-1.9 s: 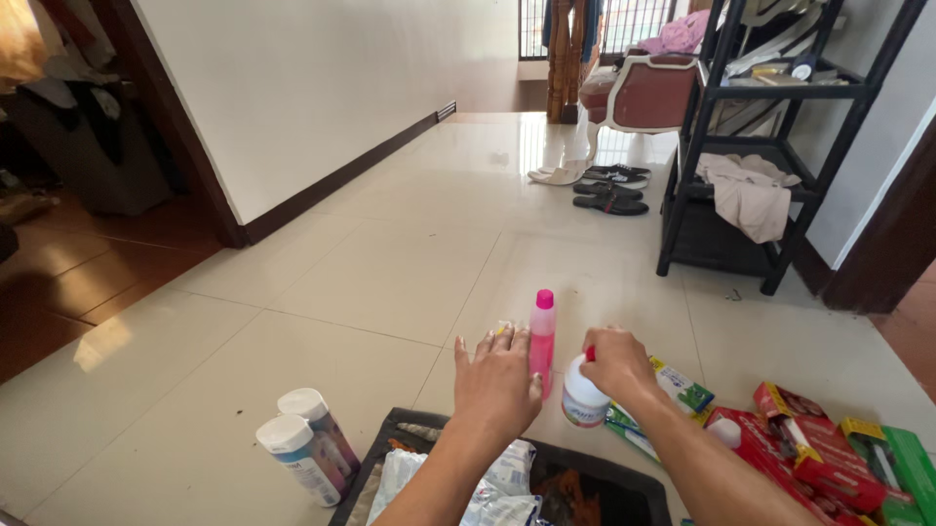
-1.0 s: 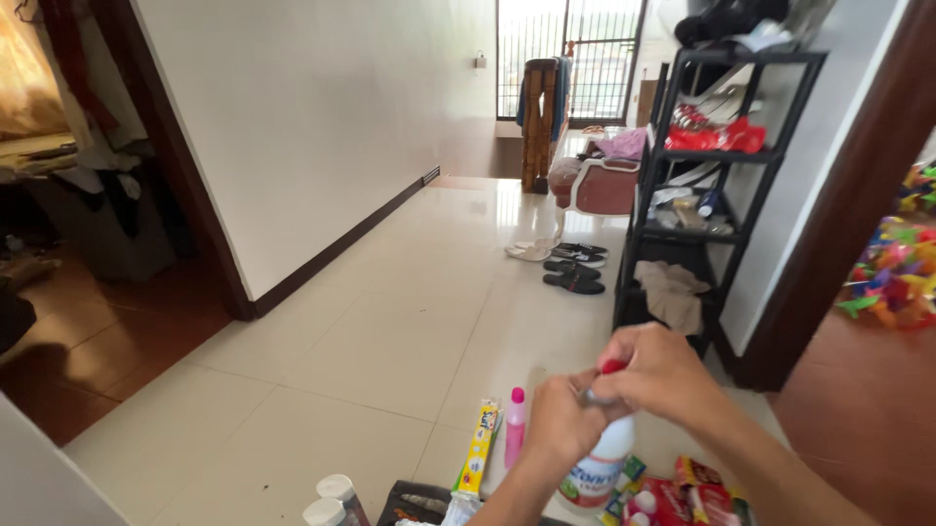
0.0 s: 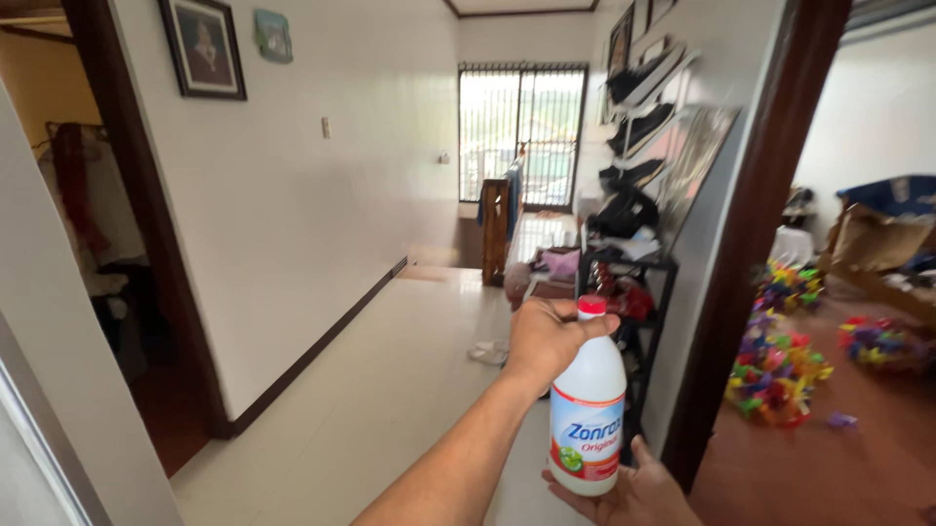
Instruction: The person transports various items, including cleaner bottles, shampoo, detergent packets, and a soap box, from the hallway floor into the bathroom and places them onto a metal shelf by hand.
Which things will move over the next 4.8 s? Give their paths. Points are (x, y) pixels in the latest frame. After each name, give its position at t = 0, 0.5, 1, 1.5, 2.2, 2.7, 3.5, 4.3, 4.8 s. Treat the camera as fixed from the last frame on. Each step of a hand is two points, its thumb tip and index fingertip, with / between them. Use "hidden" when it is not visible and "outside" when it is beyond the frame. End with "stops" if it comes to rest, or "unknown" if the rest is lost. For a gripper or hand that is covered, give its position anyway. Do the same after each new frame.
white Zonrox bleach bottle with red cap: (588, 406) (656, 451) outside hidden hidden hidden hidden hidden hidden
left hand: (614, 320)/(605, 317) (709, 362)/(687, 360) outside unknown
right hand: (637, 435)/(563, 448) (719, 498)/(616, 487) outside unknown

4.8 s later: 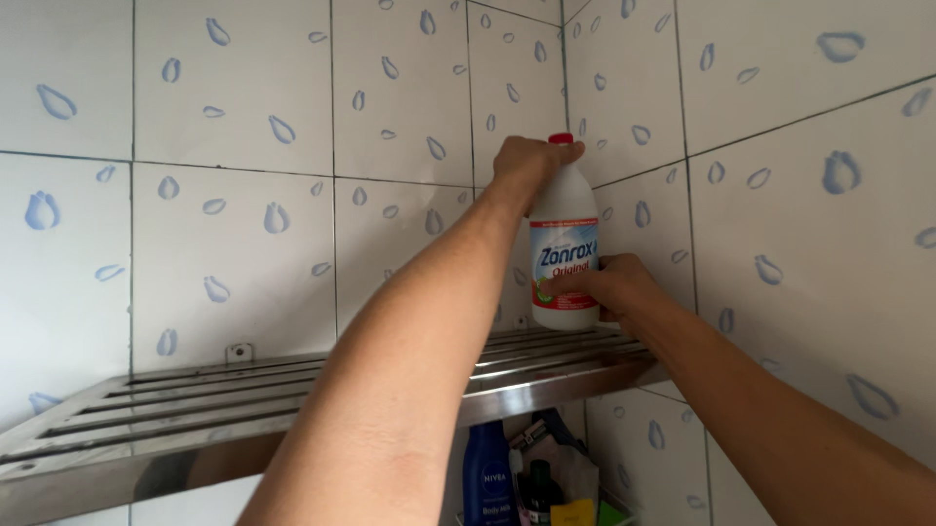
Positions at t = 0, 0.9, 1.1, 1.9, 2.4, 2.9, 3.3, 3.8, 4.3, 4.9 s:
white Zonrox bleach bottle with red cap: (565, 241) (571, 259) (577, 263) (563, 263) (563, 263) hidden hidden hidden hidden hidden
left hand: (582, 148)/(549, 164) (581, 183)/(548, 184) (591, 189)/(554, 190) (585, 196)/(548, 203) (432, 220)/(390, 193) unknown
right hand: (549, 292)/(564, 280) (554, 305)/(603, 258) (561, 307)/(610, 257) (587, 247)/(618, 236) (582, 392)/(610, 336) unknown

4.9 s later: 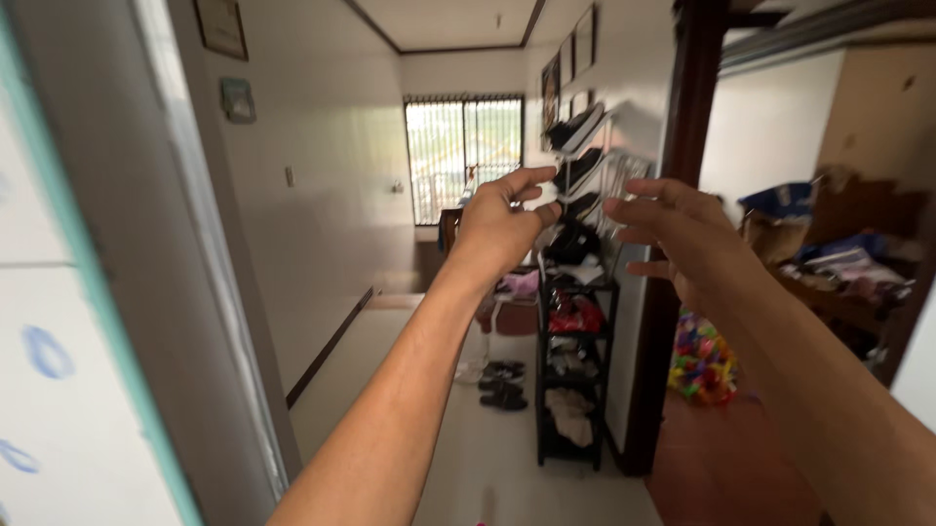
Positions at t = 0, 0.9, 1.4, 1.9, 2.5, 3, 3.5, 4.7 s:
pink Zonrox Multi Clean bottle: hidden (460, 460) (460, 460) (460, 460) (460, 460) (460, 460) (460, 460) (480, 417)
left hand: (558, 211)/(552, 173) (477, 310)/(473, 287) (460, 344)/(456, 324) (456, 382)/(452, 362) (449, 408)/(446, 388) (462, 421)/(447, 401) (462, 425)/(455, 411) (476, 400)/(471, 385)
right hand: (610, 199)/(627, 185) (503, 301)/(515, 288) (481, 341)/(492, 326) (472, 382)/(483, 367) (456, 416)/(469, 400) (453, 430)/(463, 416) (457, 436)/(465, 426) (516, 435)/(478, 444)

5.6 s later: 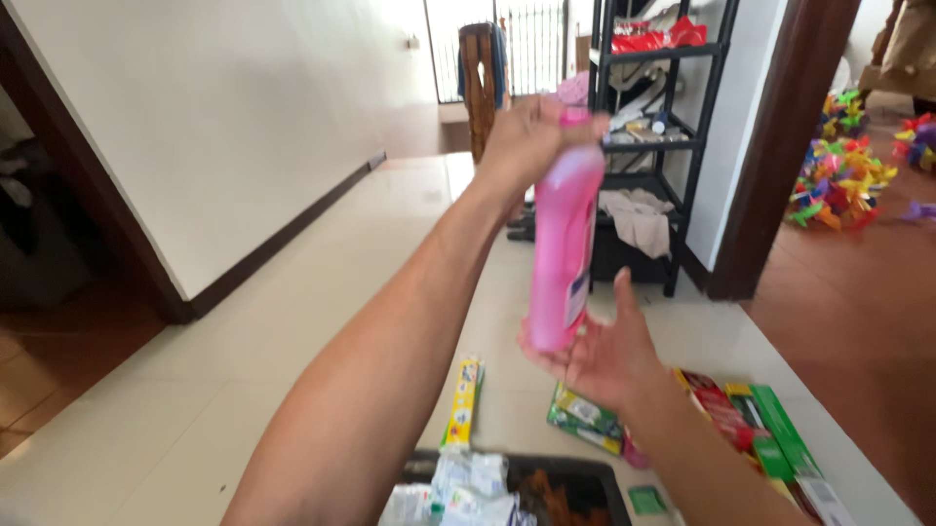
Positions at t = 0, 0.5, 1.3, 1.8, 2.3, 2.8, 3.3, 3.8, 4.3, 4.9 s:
pink Zonrox Multi Clean bottle: (565, 241) (665, 125) outside hidden hidden hidden hidden hidden hidden hidden
left hand: (605, 119)/(578, 120) outside unknown
right hand: (630, 273)/(551, 303) (747, 111)/(625, 197) unknown

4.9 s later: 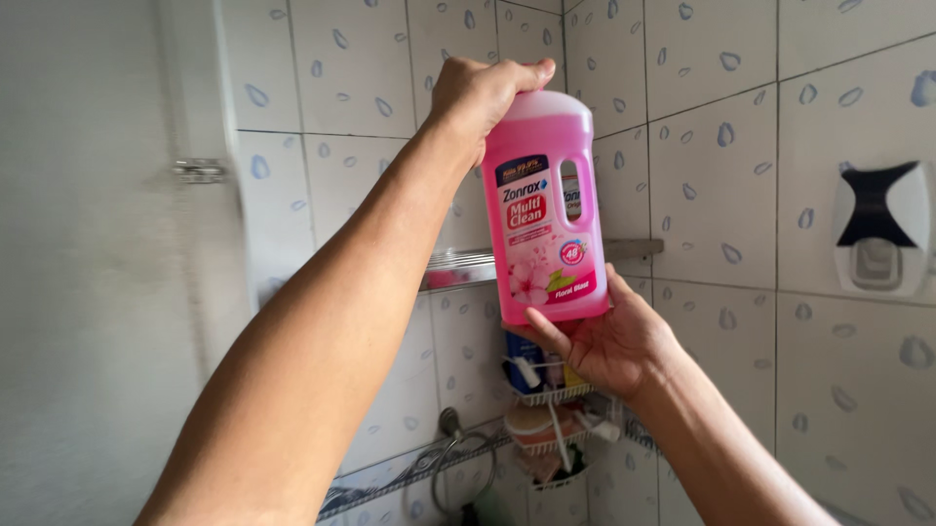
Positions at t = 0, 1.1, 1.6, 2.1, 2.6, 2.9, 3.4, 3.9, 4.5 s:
pink Zonrox Multi Clean bottle: (546, 205) (596, 170) (625, 189) (627, 200) (617, 198) (631, 193) (631, 193) (631, 193) hidden
left hand: (549, 68)/(533, 88) (587, 92)/(580, 106) (632, 110)/(612, 123) (637, 132)/(612, 140) (642, 187)/(587, 145) (582, 197)/(555, 162) (488, 203)/(467, 152) (340, 201)/(301, 126) unknown
right hand: (596, 260)/(538, 264) (585, 212)/(605, 199) (620, 226)/(655, 187) (620, 233)/(656, 193) (620, 233)/(656, 193) (639, 191)/(656, 188) (596, 168)/(603, 172) (451, 159)/(461, 156) unknown

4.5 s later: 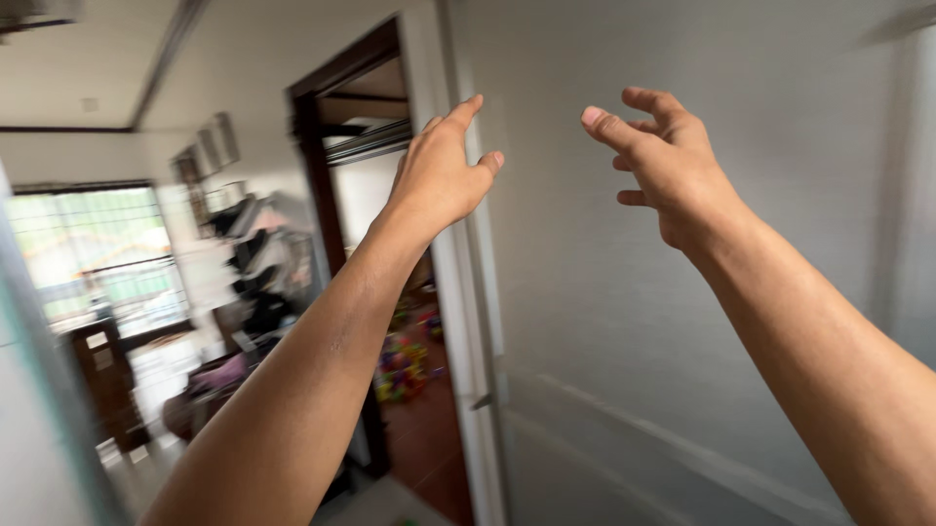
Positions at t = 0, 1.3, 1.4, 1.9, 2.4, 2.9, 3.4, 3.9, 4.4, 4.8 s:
left hand: (497, 158)/(471, 95) (192, 313)/(166, 285) (193, 320)/(166, 294) (202, 345)/(184, 320) (178, 387)/(161, 367) (125, 438)/(99, 421) (115, 500)/(86, 494) (160, 521)/(132, 525) outside outside
right hand: (590, 117)/(636, 96) (245, 291)/(277, 279) (240, 296)/(270, 284) (250, 323)/(276, 313) (224, 359)/(244, 348) (165, 395)/(180, 381) (155, 432)/(165, 420) (164, 459)/(170, 446) (151, 505)/(146, 502) (152, 523)/outside

